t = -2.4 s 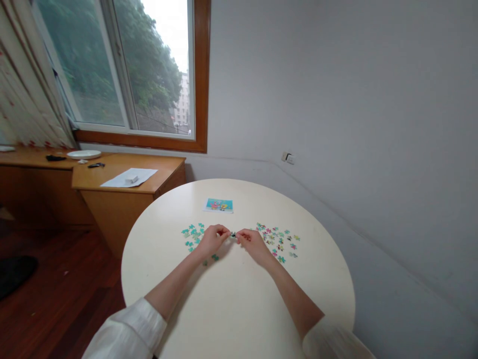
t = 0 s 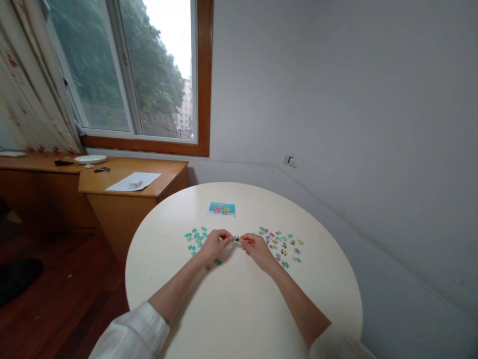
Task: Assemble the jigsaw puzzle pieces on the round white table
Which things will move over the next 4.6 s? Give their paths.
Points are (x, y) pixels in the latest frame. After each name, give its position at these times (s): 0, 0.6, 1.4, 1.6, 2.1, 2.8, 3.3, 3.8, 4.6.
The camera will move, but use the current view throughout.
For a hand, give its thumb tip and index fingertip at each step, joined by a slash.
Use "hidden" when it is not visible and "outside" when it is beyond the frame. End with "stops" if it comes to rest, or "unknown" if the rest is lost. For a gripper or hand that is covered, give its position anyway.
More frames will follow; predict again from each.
dark-patterned puzzle piece: (237, 239) (237, 239) (253, 236) (250, 238) hidden hidden hidden hidden hidden
pink puzzle piece: hidden hidden (250, 253) (250, 253) (250, 253) (250, 253) (243, 249) (235, 246) (234, 244)
right hand: (239, 240)/(238, 243) (239, 240)/(239, 243) (255, 233)/(255, 237) (251, 235)/(252, 239) (248, 242)/(249, 242) (249, 251)/(249, 248) (241, 248)/(244, 249) (235, 243)/(237, 248) (241, 240)/(239, 243)

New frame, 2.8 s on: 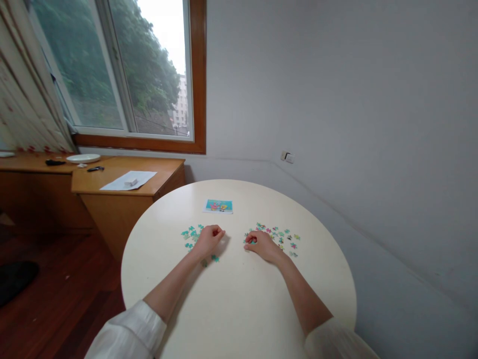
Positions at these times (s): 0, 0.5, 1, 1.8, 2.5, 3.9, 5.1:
pink puzzle piece: (246, 248) (239, 245) (231, 242) (230, 241) (232, 235) (246, 225) (246, 225)
pale green puzzle piece: hidden hidden hidden hidden hidden (244, 244) (231, 239)
left hand: (224, 231)/(221, 239) (229, 229)/(226, 239) (234, 237)/(230, 239) (230, 238)/(228, 237) (232, 236)/(228, 236) (228, 235)/(226, 235) (232, 236)/(229, 244)
right hand: (245, 247)/(246, 244) (237, 244)/(240, 245) (231, 240)/(233, 245) (237, 236)/(235, 239) (235, 233)/(236, 234) (246, 250)/(246, 247) (234, 239)/(234, 243)

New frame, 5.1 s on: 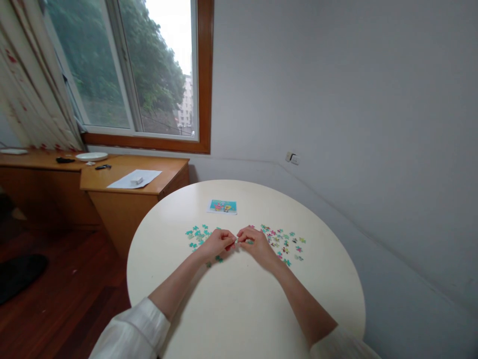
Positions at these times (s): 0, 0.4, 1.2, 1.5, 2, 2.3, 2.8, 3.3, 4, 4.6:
pale green puzzle piece: (237, 241) (239, 240) (224, 252) stops
teal puzzle piece: hidden hidden (252, 244) (252, 244) (252, 244) (251, 244) (249, 246) (243, 244) (233, 245) (232, 246)
left hand: (237, 238)/(234, 246) (236, 237)/(234, 242) (220, 220)/(219, 225) (221, 220)/(220, 226) (222, 220)/(220, 226) (222, 222)/(221, 226) (224, 223)/(222, 228) stops
right hand: (239, 241)/(239, 245) (243, 235)/(240, 234) (226, 247)/(227, 252) (225, 249)/(226, 246) (257, 236)/(255, 238) (252, 246)/(252, 242) (251, 247)/(251, 244) (244, 243)/(243, 243) (234, 242)/(232, 245) (257, 243)/(256, 239)

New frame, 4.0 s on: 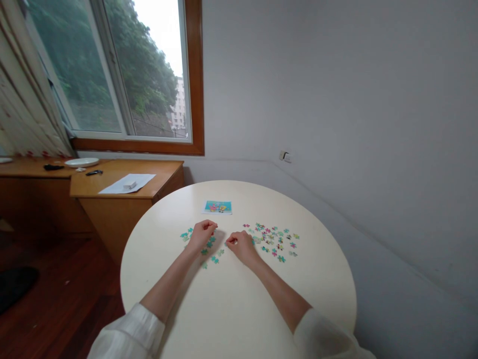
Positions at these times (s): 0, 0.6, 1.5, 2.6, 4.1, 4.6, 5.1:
pile of teal puzzle pieces: (199, 241) (199, 241) (199, 241) (199, 241) (195, 238) (190, 234) (193, 239)
teal puzzle piece: hidden hidden (251, 243) (222, 237) hidden hidden hidden
left hand: (218, 224)/(216, 230) (218, 225)/(217, 231) (219, 226)/(217, 231) (203, 215)/(203, 220) (222, 247)/(223, 234) (212, 241)/(216, 229) (231, 249)/(234, 234)
right hand: (228, 242)/(226, 245) (251, 241)/(250, 238) (252, 246)/(250, 242) (219, 235)/(221, 235) (252, 226)/(251, 231) (261, 229)/(258, 231) (257, 241)/(257, 241)

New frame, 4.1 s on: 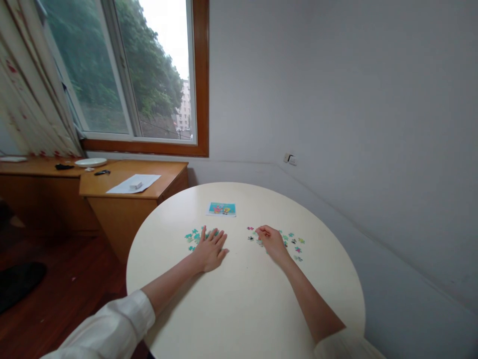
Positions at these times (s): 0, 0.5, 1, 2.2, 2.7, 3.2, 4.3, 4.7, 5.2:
green patterned puzzle piece: hidden (262, 243) (262, 242) (243, 244) (254, 248) (255, 249) hidden hidden hidden
left hand: (227, 249)/(228, 236) (217, 242)/(221, 231) (236, 251)/(239, 236) (238, 244)/(241, 245) (237, 241)/(239, 244) (234, 240)/(237, 243) (231, 239)/(234, 241) stops
right hand: (257, 229)/(256, 234) (266, 232)/(262, 234) (262, 244)/(262, 244) (246, 239)/(245, 248) (254, 244)/(259, 252) (255, 240)/(260, 245) (269, 248)/(275, 223) (277, 259)/(282, 230) (285, 256)/(290, 228)

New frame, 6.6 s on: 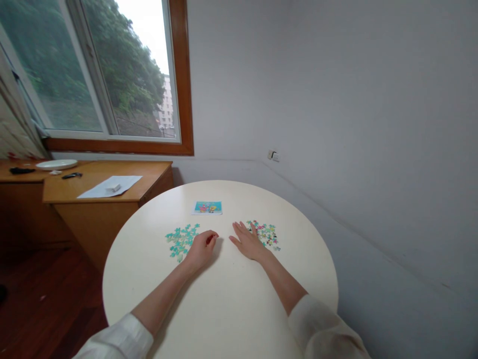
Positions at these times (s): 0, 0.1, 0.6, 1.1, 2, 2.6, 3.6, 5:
left hand: (216, 237)/(219, 240) (216, 237)/(219, 240) (215, 237)/(219, 240) (199, 231)/(204, 229) (176, 220)/(177, 217) (173, 219)/(175, 218) (179, 232)/(182, 225) (204, 236)/(199, 227)
right hand: (232, 236)/(233, 224) (231, 236)/(233, 225) (245, 227)/(245, 224) (250, 225)/(248, 223) (250, 225)/(247, 224) (248, 223)/(248, 219) (253, 225)/(247, 222) (247, 229)/(248, 221)

